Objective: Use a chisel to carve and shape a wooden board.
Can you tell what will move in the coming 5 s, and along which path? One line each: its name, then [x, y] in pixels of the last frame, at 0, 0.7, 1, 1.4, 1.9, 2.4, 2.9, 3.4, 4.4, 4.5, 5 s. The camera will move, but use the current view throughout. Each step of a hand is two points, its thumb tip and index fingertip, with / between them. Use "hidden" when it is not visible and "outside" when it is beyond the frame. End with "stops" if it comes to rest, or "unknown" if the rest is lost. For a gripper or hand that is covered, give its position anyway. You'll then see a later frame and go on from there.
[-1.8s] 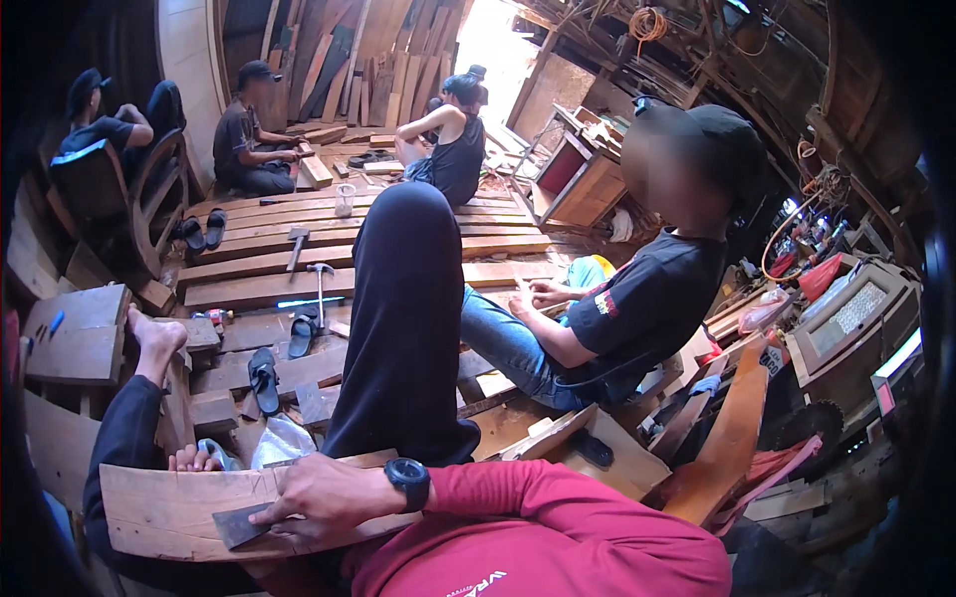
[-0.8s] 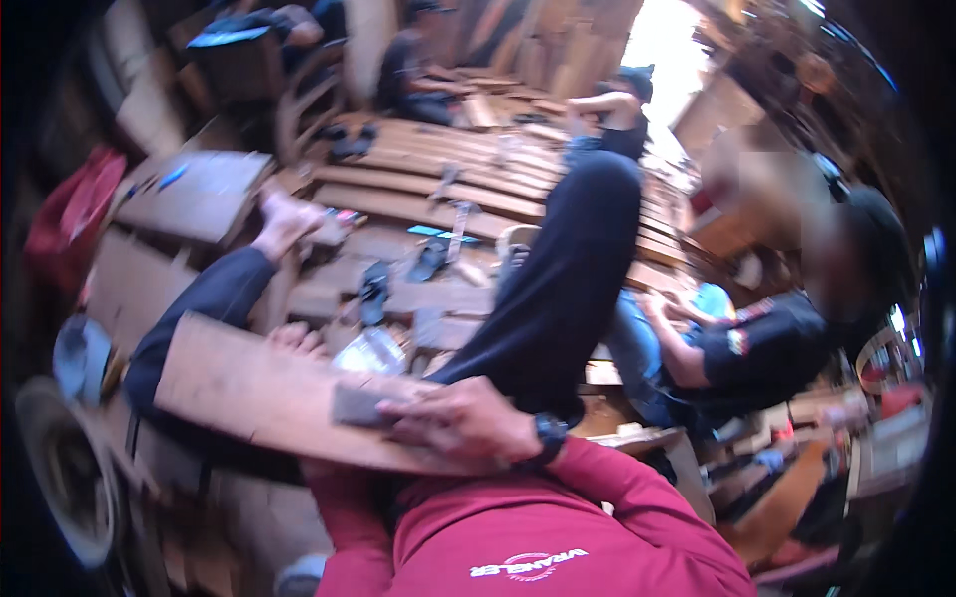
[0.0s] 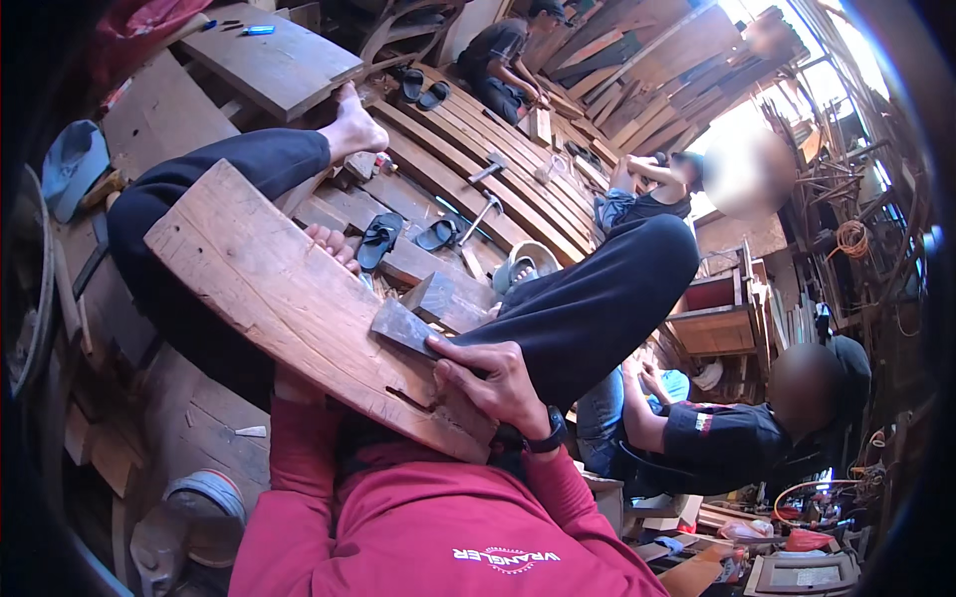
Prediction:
curved wooden board: [311, 321] [312, 320] [309, 315] [318, 313] [316, 317] [322, 316] [322, 313] [322, 313] [325, 336] [327, 334] [319, 342]
flat metal chisel blade: [414, 334] [383, 323] [363, 331] [384, 348] [407, 329] [417, 316] [405, 302] [390, 289] [376, 303] [367, 294] [386, 303]
left hand: [313, 221]/[310, 248] [318, 222]/[317, 247] [314, 223]/[317, 245] [315, 224]/[318, 245] [318, 224]/[319, 246] [318, 222]/[317, 247] [313, 226]/[316, 242] [321, 225]/[343, 225] [304, 227]/[294, 257] [304, 227]/[295, 257] [297, 222]/[284, 253]
right hand: [441, 364]/[433, 337] [412, 355]/[396, 323] [400, 367]/[381, 335] [416, 383]/[399, 351] [436, 366]/[424, 334] [442, 348]/[431, 316] [436, 327]/[421, 299] [421, 318]/[408, 288] [410, 325]/[396, 295] [400, 318]/[386, 288] [416, 325]/[401, 299]

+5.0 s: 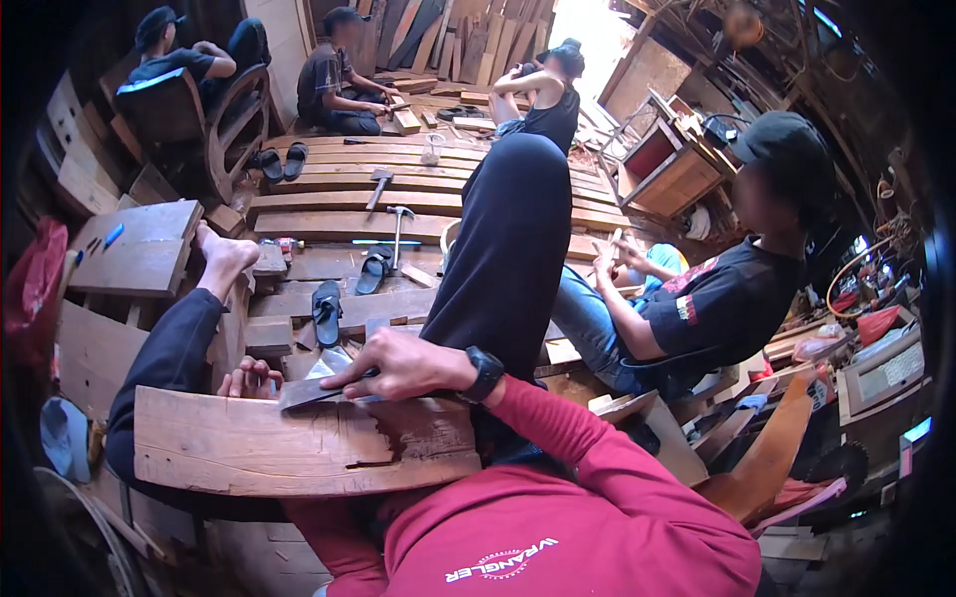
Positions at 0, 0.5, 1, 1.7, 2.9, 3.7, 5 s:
flat metal chisel blade: [317, 391] [327, 393] [339, 396] [314, 395] [322, 389] [330, 404] [326, 390]
left hand: [227, 369]/[233, 399] [223, 369]/[231, 399] [229, 367]/[235, 398] [238, 367]/[244, 395] [243, 363]/[248, 390] [233, 369]/[241, 384] [228, 365]/[247, 332]
right hand: [349, 392]/[326, 379] [359, 394]/[334, 380] [371, 396]/[345, 384] [355, 397]/[329, 383] [359, 393]/[340, 377] [363, 406]/[338, 391] [360, 396]/[335, 378]

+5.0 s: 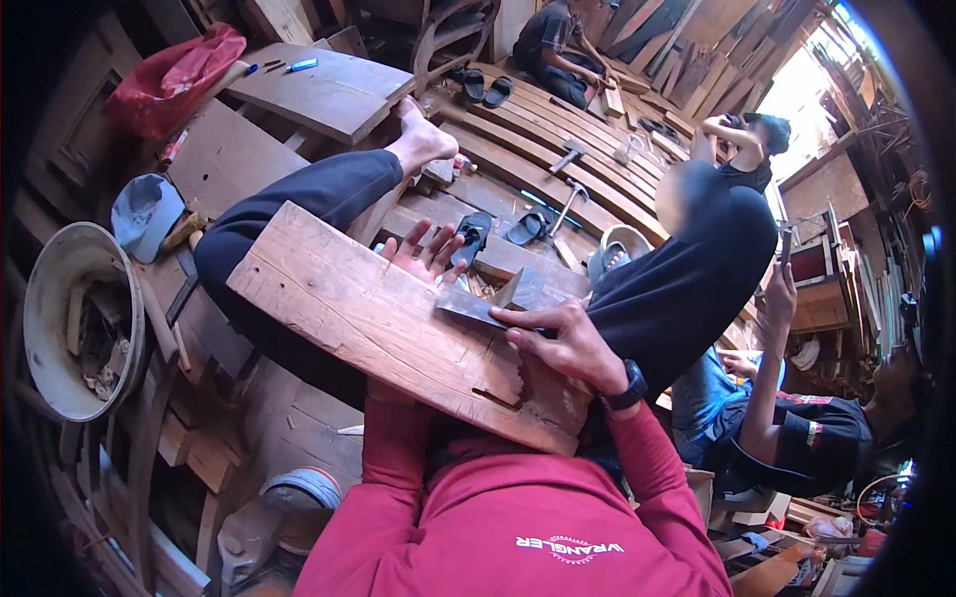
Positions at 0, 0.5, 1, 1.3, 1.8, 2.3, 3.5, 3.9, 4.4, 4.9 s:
curved wooden board: [403, 331] [406, 326] [414, 330] [396, 316] [425, 287] [439, 291] [434, 289] [467, 300] [478, 314] [482, 322]
flat metal chisel blade: [480, 310] [472, 308] [459, 324] [474, 380] [505, 357] [525, 344] [514, 345] [527, 350] [520, 343] [516, 363]
left hand: [383, 235]/[422, 216] [385, 232]/[433, 209] [377, 232]/[421, 221] [374, 221]/[372, 263] [436, 106]/[428, 147] [451, 105]/[439, 142] [391, 171]/[387, 206] [403, 245]/[402, 275] [431, 259]/[426, 289] [443, 266]/[438, 297]
right hand: [509, 333]/[495, 304] [501, 325]/[486, 298] [498, 347]/[474, 323] [516, 397]/[499, 372] [530, 381]/[522, 352] [547, 376]/[545, 347] [533, 379]/[533, 349] [542, 382]/[546, 354] [537, 371]/[536, 344] [539, 390]/[528, 367]

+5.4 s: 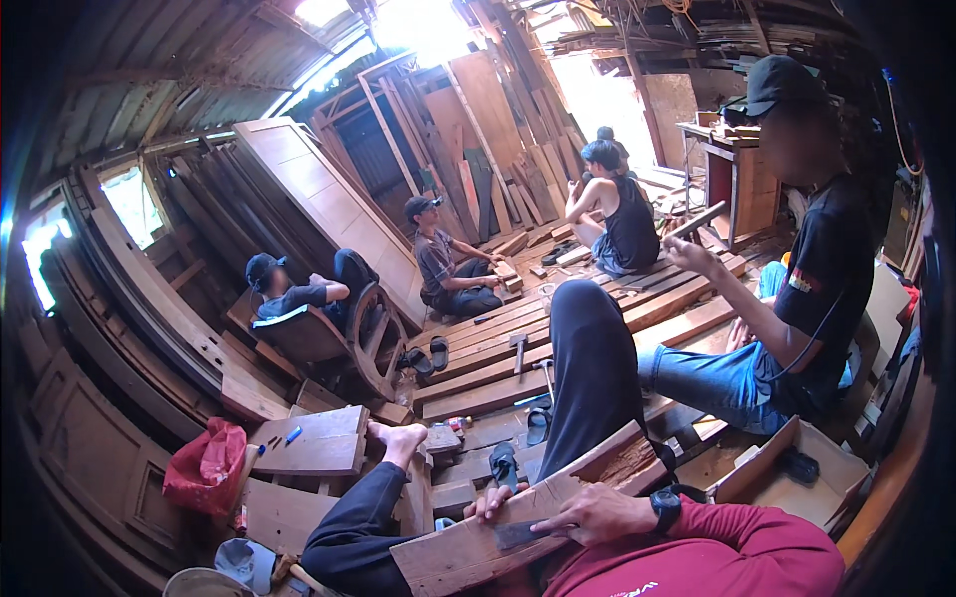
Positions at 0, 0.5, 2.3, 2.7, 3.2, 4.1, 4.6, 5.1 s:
flat metal chisel blade: [529, 533] [544, 523] [543, 521] [544, 520] [534, 531] [528, 536] [537, 524] [542, 519]
right hand: [563, 529]/[532, 525] [573, 510]/[553, 509] [561, 506]/[547, 500] [562, 503]/[549, 497] [561, 517]/[540, 508] [555, 521]/[541, 513] [557, 510]/[547, 501] [561, 505]/[551, 498]

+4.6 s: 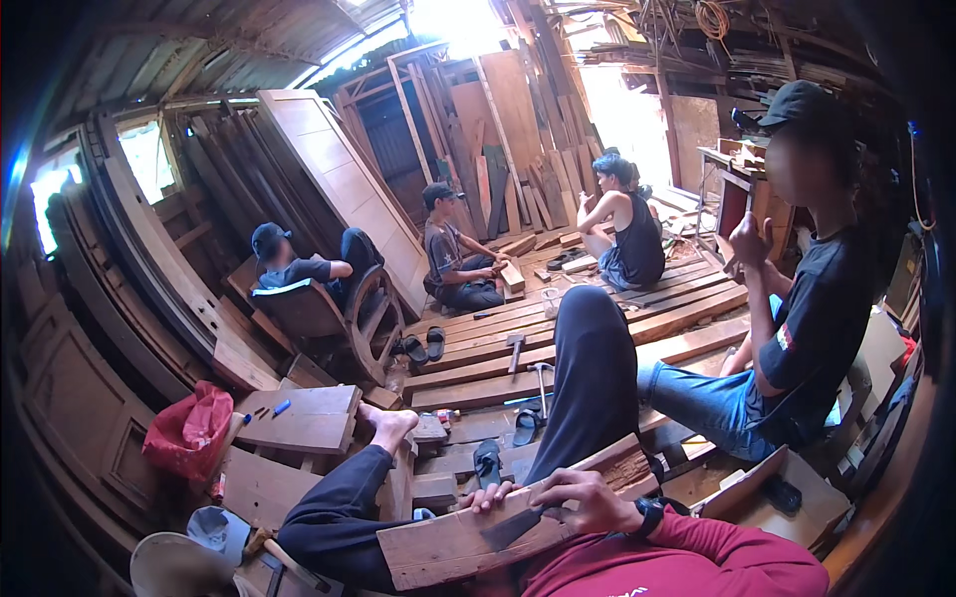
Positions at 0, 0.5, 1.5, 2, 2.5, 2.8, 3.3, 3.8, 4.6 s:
flat metal chisel blade: [523, 522] [529, 518] [534, 515] [536, 510] [533, 517] [522, 533] [526, 529] [527, 529] [561, 519]
right hand: [544, 510]/[535, 501] [549, 506]/[540, 498] [554, 503]/[545, 496] [555, 499]/[548, 494] [554, 503]/[546, 496] [545, 516]/[536, 508] [550, 513]/[541, 504] [551, 510]/[542, 504] [590, 507]/[582, 495]

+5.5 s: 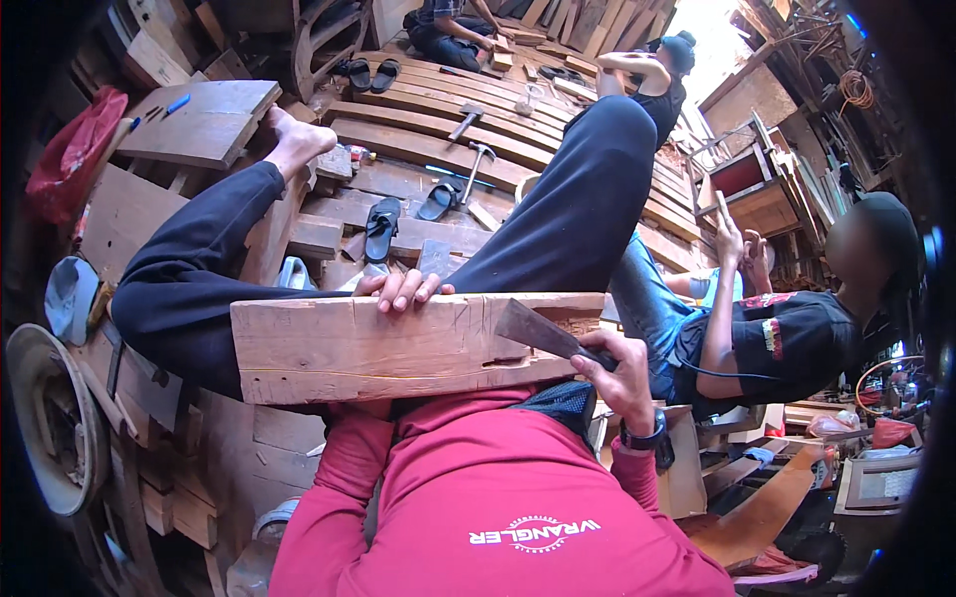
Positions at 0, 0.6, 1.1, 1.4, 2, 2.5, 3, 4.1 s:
flat metal chisel blade: [548, 334] [536, 344] [526, 341] [533, 333] [508, 349] [481, 350] [473, 353] [497, 349]
right hand: [573, 357]/[579, 342] [559, 370]/[570, 356] [558, 379]/[544, 351] [560, 363]/[545, 340] [548, 365]/[533, 349] [525, 361]/[503, 348] [518, 364]/[492, 347] [539, 359]/[511, 345]

